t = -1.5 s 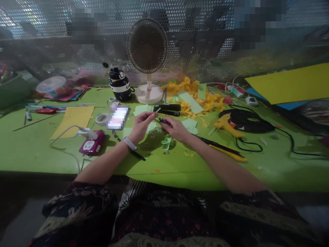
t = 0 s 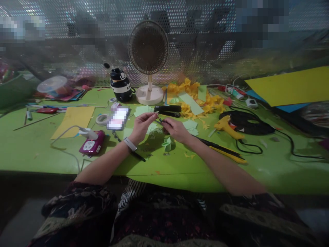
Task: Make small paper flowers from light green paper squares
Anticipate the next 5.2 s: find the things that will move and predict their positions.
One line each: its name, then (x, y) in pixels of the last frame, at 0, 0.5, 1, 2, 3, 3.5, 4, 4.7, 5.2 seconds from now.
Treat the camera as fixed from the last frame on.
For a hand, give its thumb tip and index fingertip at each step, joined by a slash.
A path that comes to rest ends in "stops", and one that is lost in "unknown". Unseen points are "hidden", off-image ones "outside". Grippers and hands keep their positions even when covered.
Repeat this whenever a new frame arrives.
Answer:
thin light green paper strip: (157, 115) (157, 116) (154, 114) (156, 117) (155, 115) (155, 115) (156, 115) (163, 129) (161, 123)
slim blue paper-rolling tool: (162, 121) (162, 123) (162, 124) (163, 125) (162, 124) (163, 126) (172, 115) (171, 121) (171, 120)
left hand: (157, 116)/(156, 115) (157, 116)/(155, 116) (154, 113)/(152, 113) (156, 115)/(154, 114) (155, 113)/(153, 114) (154, 114)/(152, 114) (154, 113)/(154, 116) (160, 120)/(160, 123) (157, 114)/(156, 118)
right hand: (161, 123)/(162, 127) (160, 126)/(160, 125) (160, 128)/(161, 127) (158, 130)/(164, 127) (160, 128)/(159, 127) (158, 134)/(164, 129) (166, 118)/(170, 119) (161, 127)/(165, 126) (161, 123)/(165, 123)

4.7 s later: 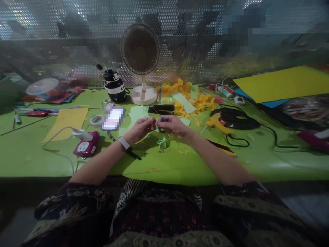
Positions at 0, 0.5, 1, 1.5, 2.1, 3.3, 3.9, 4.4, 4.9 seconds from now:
thin light green paper strip: (157, 127) (155, 122) (155, 122) (161, 124) (159, 123) (155, 110) stops
left hand: (154, 119)/(154, 122) (151, 114)/(150, 117) (154, 116)/(154, 119) (162, 125)/(160, 122) (159, 123)/(158, 122) (154, 116)/(153, 116) stops
right hand: (155, 125)/(159, 125) (155, 122)/(159, 122) (152, 124)/(155, 124) (158, 113)/(158, 116) (157, 113)/(160, 117) (158, 119)/(157, 121) (158, 119)/(156, 121) stops

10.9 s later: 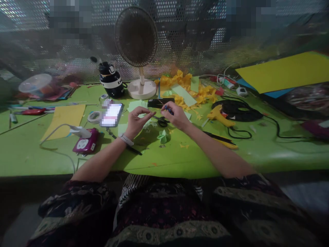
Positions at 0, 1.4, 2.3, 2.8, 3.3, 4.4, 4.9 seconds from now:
yellow hot glue gun: (218, 115) (218, 115) (218, 115) (217, 115) (216, 114) (198, 112) (177, 115)
thin light green paper strip: (154, 115) (156, 115) (156, 119) (160, 126) hidden hidden hidden
slim blue paper-rolling tool: (169, 110) (166, 114) (170, 121) (170, 121) (170, 121) hidden hidden
small light green paper flower: (162, 137) (162, 137) (162, 137) (162, 137) (162, 137) (167, 122) (157, 116)
left hand: (155, 114)/(150, 114) (154, 115)/(153, 114) (155, 121)/(154, 121) (160, 127)/(157, 128) (161, 139)/(159, 136) (160, 127)/(160, 128) (156, 117)/(154, 117)
right hand: (161, 112)/(162, 111) (158, 116)/(157, 112) (179, 97)/(177, 97) unknown

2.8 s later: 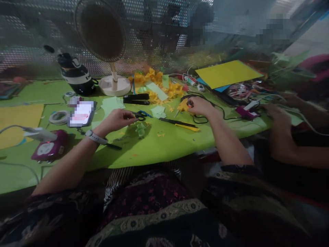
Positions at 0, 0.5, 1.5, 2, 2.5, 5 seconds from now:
yellow hot glue gun: (184, 105) (184, 106) (167, 102) (151, 106) stops
small light green paper flower: (140, 128) (141, 129) (144, 115) (133, 110) (132, 107) (134, 103)
left hand: (138, 120)/(135, 121) (140, 131)/(138, 128) (138, 120)/(138, 121) (133, 111)/(131, 112) (132, 108)/(130, 109) (132, 107)/(129, 109)

